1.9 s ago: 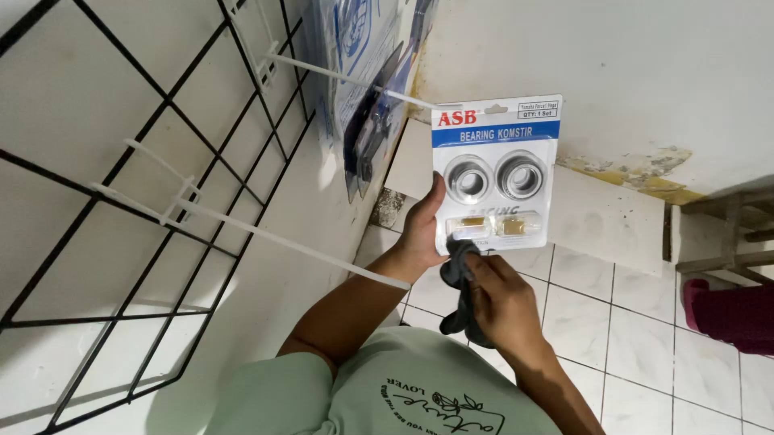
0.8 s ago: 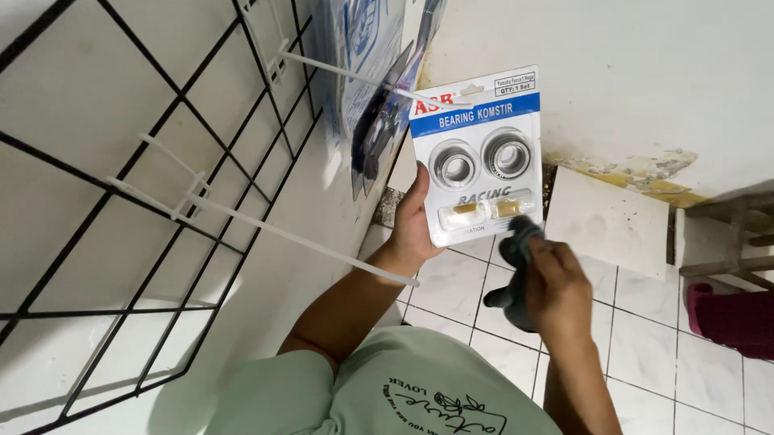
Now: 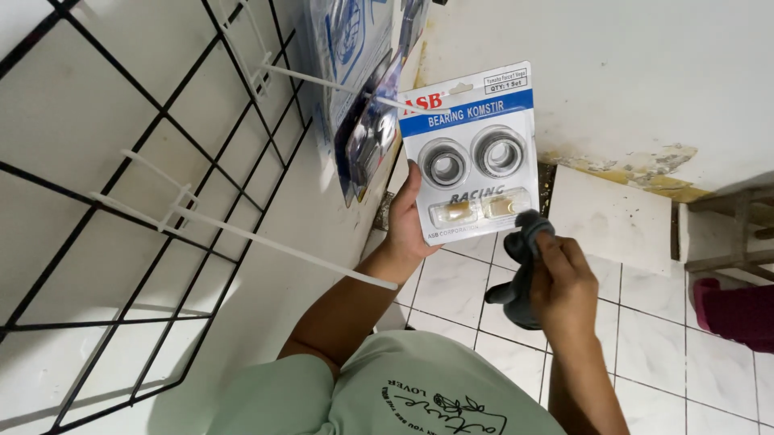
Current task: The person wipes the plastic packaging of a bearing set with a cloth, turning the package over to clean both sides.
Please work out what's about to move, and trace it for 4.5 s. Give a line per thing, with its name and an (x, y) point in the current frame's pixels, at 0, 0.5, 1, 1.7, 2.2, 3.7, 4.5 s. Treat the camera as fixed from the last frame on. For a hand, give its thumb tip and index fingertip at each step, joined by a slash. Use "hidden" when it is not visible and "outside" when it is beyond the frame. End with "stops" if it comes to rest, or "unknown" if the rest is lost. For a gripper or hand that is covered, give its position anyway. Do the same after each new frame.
ASB bearing set blister package: (470, 156) (474, 160) (479, 163) (480, 165) (478, 171) (496, 177) (497, 184)
dark gray cloth: (520, 272) (508, 275) (463, 280) (476, 281) (470, 289) (451, 281) (449, 304)
left hand: (411, 167)/(446, 151) (414, 171)/(451, 155) (420, 174)/(460, 160) (422, 175)/(458, 161) (424, 179)/(462, 159) (417, 203)/(470, 195) (407, 203)/(469, 179)
right hand: (542, 260)/(530, 238) (525, 269)/(514, 244) (474, 273)/(458, 255) (490, 271)/(475, 250) (483, 284)/(465, 256) (450, 262)/(456, 222) (451, 289)/(453, 253)

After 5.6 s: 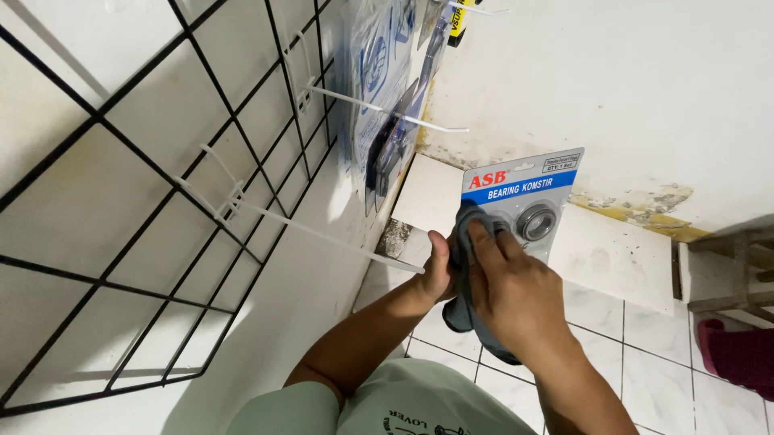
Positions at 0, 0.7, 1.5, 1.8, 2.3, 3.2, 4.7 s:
ASB bearing set blister package: (518, 220) (506, 203) (503, 204) (514, 209) (510, 212) (502, 213) (491, 210)
dark gray cloth: (467, 280) (469, 330) (526, 331) (487, 321) (491, 327) (487, 320) (523, 318)
left hand: (431, 233)/(489, 214) (450, 216)/(479, 192) (438, 205)/(476, 194) (449, 215)/(489, 206) (446, 216)/(483, 206) (438, 217)/(476, 204) (429, 216)/(463, 203)
right hand: (474, 265)/(470, 224) (478, 316)/(467, 277) (540, 329)/(543, 306) (495, 316)/(501, 278) (503, 321)/(505, 279) (503, 324)/(497, 283) (536, 297)/(538, 274)

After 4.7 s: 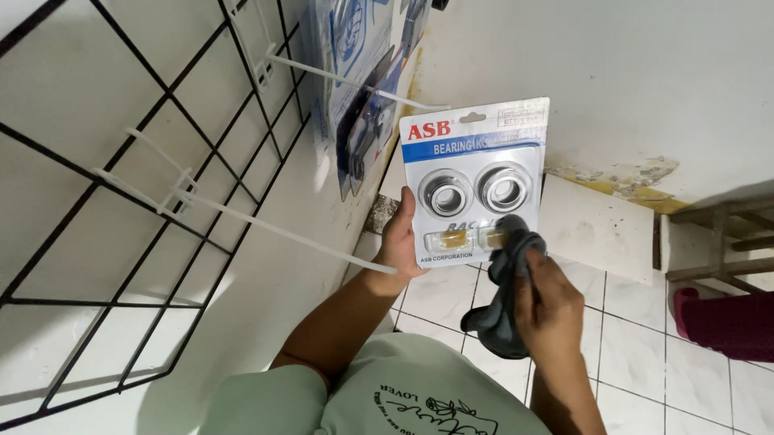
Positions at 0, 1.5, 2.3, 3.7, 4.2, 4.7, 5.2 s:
ASB bearing set blister package: (474, 186) (475, 184) (474, 188) (499, 205) (504, 209) (494, 199) (510, 212)
dark gray cloth: (507, 297) (484, 296) (523, 315) (512, 296) (485, 292) (562, 303) (503, 289)
left hand: (409, 195)/(444, 179) (409, 194)/(451, 178) (405, 189)/(446, 180) (440, 219)/(468, 184) (440, 215)/(463, 191) (428, 198)/(467, 187) (451, 209)/(486, 185)
right hand: (521, 275)/(522, 252) (497, 287)/(492, 259) (544, 287)/(530, 263) (521, 268)/(515, 236) (494, 284)/(475, 250) (577, 274)/(560, 239) (513, 281)/(495, 248)

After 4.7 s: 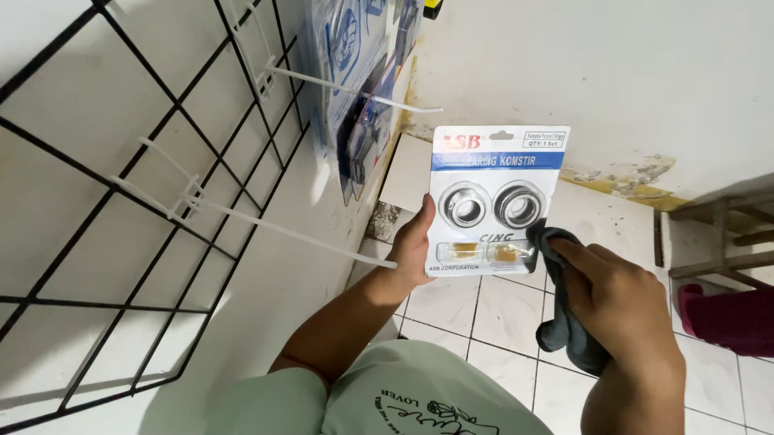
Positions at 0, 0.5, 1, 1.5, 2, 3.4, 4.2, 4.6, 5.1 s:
ASB bearing set blister package: (492, 202) (508, 214) (508, 215) (488, 217) (496, 230) (478, 208) (494, 229) stops
dark gray cloth: (562, 302) (504, 290) (501, 287) (546, 300) (571, 253) (538, 257) (568, 245) (554, 263) (556, 263)
left hand: (427, 202)/(466, 191) (450, 212)/(484, 188) (445, 213)/(482, 202) (428, 209)/(468, 198) (429, 220)/(467, 215) (407, 199)/(448, 194) (429, 219)/(465, 208) (425, 220)/(458, 205) (428, 216)/(460, 203)
right hand: (576, 273)/(558, 239) (513, 282)/(494, 249) (513, 285)/(488, 252) (559, 287)/(546, 256) (598, 242)/(592, 206) (554, 242)/(542, 213) (598, 231)/(593, 203) (581, 248)/(567, 210) (585, 239)/(566, 203)

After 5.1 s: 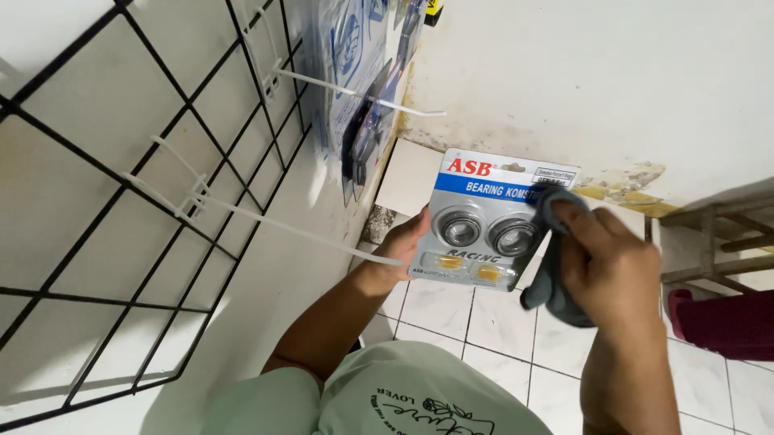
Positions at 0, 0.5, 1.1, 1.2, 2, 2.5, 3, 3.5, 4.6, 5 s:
ASB bearing set blister package: (489, 225) (488, 230) (490, 228) (492, 224) (492, 237) (492, 232) (500, 230) (492, 225) (484, 213) (503, 230)
dark gray cloth: (551, 260) (537, 241) (520, 226) (508, 235) (490, 247) (486, 234) (492, 230) (539, 220) (572, 219) (567, 234)
left hand: (426, 215)/(458, 203) (431, 222)/(465, 201) (429, 222)/(465, 208) (431, 217)/(463, 205) (438, 225)/(473, 209) (437, 220)/(471, 201) (444, 225)/(445, 237) (438, 220)/(470, 192) (431, 210)/(456, 176) (456, 222)/(484, 192)
right hand: (580, 236)/(561, 201) (567, 226)/(547, 190) (544, 214)/(524, 177) (523, 237)/(503, 195) (493, 244)/(472, 200) (488, 226)/(468, 183) (496, 213)/(472, 175) (537, 165)/(538, 138) (564, 163)/(560, 144) (548, 177)/(534, 145)

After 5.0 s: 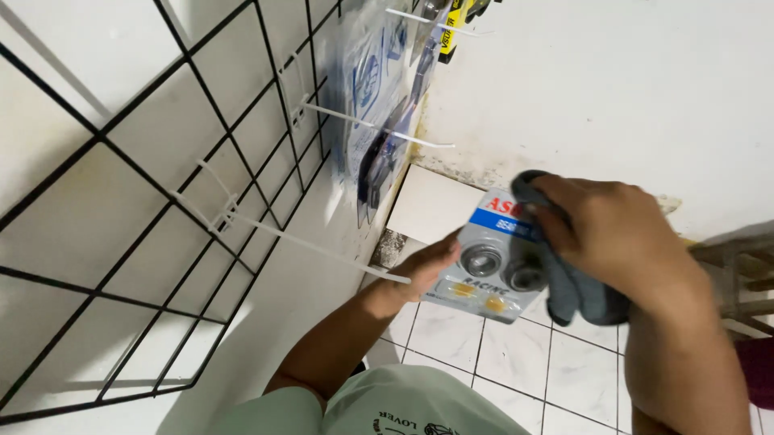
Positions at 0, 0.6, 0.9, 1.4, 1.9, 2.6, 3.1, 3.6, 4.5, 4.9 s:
ASB bearing set blister package: (505, 259) (482, 247) (484, 246) (498, 260) (501, 277) (494, 257) (490, 249) (475, 244) (472, 219) (487, 259)
dark gray cloth: (565, 266) (614, 266) (603, 264) (524, 249) (551, 276) (522, 248) (556, 239) (556, 282) (500, 331) (555, 285)
left hand: (459, 249)/(488, 221) (430, 241)/(456, 214) (429, 240)/(458, 215) (451, 254)/(482, 230) (454, 265)/(480, 239) (453, 260)/(473, 229) (436, 247)/(456, 217) (427, 251)/(444, 214) (429, 233)/(430, 193) (447, 271)/(459, 229)
right hand: (546, 210)/(533, 180) (594, 213)/(586, 195) (577, 209)/(574, 188) (503, 207)/(505, 183) (524, 229)/(519, 200) (525, 206)/(530, 191) (562, 201)/(569, 183) (618, 245)/(593, 222) (515, 277)/(509, 293) (588, 235)/(578, 222)

